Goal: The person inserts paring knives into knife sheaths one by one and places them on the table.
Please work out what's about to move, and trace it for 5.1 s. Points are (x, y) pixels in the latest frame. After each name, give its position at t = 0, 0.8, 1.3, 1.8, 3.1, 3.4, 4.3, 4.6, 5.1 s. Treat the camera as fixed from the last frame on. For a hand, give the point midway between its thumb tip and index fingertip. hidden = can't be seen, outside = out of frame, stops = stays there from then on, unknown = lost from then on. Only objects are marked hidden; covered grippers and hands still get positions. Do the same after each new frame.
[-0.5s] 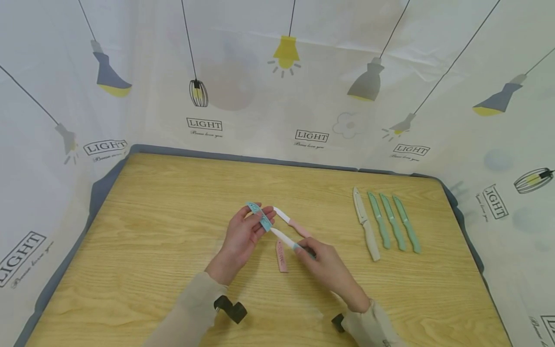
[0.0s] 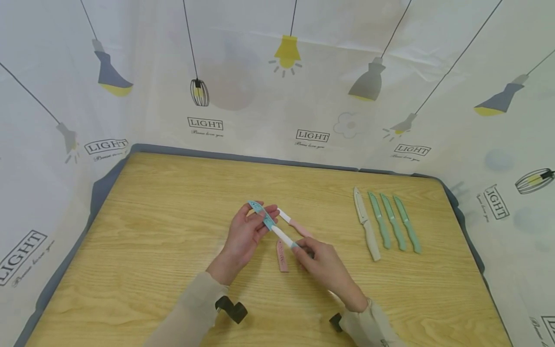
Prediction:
blue-handled paring knife: (295, 247) (290, 244) (288, 242) (286, 240) (287, 236) (286, 236) (290, 237) (299, 232) (319, 231)
blue knife sheath: (263, 215) (265, 216) (267, 216) (268, 217) (273, 220) (271, 221) (275, 221) (287, 215) (310, 213)
left hand: (266, 206) (268, 207) (270, 208) (271, 209) (274, 211) (273, 211) (276, 211) (269, 209) (255, 209)
right hand: (292, 245) (287, 242) (286, 242) (285, 239) (288, 238) (287, 238) (291, 236) (301, 236) (319, 234)

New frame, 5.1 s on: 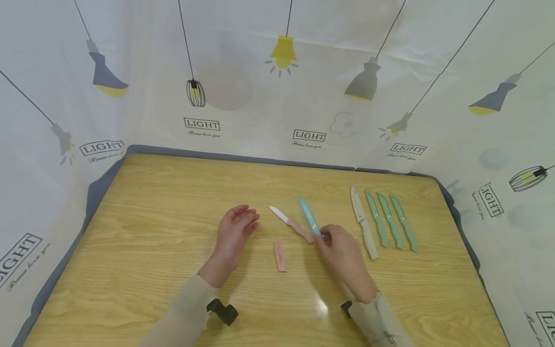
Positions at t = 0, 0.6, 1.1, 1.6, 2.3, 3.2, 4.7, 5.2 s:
blue-handled paring knife: (317, 230) (336, 224) (343, 220) stops
blue knife sheath: (308, 213) (331, 207) (339, 204) stops
pink knife sheath: (280, 255) (280, 255) (280, 255) (280, 255) (280, 255) (281, 258) (279, 246) (264, 236)
left hand: (252, 209) (245, 209) (242, 209) (240, 210) (259, 220) (283, 240) (279, 243) (270, 232)
right hand: (316, 233) (336, 227) (342, 228) (345, 227) (342, 221) (340, 227) (334, 226) (325, 223)

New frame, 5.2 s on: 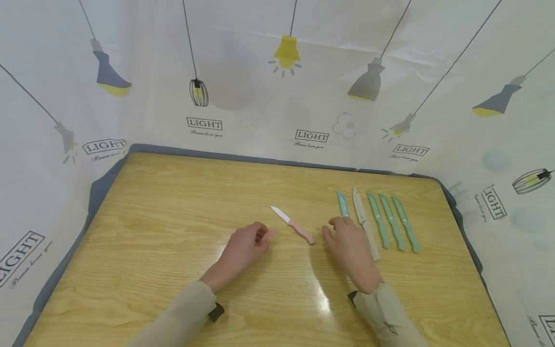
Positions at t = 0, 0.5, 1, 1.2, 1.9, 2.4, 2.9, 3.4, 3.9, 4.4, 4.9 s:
pink-handled paring knife: (291, 223) (291, 223) (291, 223) (291, 222) (291, 225) (294, 225) (299, 226) (295, 236) (292, 246) stops
pink knife sheath: (266, 236) (255, 231) (249, 228) (246, 228) (243, 226) (243, 226) (250, 221) (255, 218) (257, 216) stops
left hand: (271, 232) (258, 220) (250, 218) (247, 218) (245, 217) (246, 216) (252, 212) (256, 208) (259, 207) stops
right hand: (327, 223) (310, 219) (298, 215) (295, 219) (294, 227) (296, 225) (300, 225) (295, 236) (293, 244) stops

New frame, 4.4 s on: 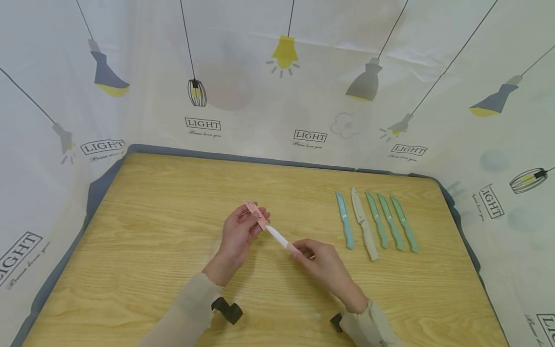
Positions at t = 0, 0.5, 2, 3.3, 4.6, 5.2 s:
pink-handled paring knife: (290, 247) (289, 247) (288, 245) (288, 241) (293, 237) (324, 224)
pink knife sheath: (258, 215) (259, 215) (267, 218) (273, 221) (281, 221) (319, 206)
left hand: (259, 206) (261, 206) (269, 210) (274, 213) (276, 214) (256, 210)
right hand: (291, 246) (290, 246) (288, 244) (286, 238) (295, 237) (323, 227)

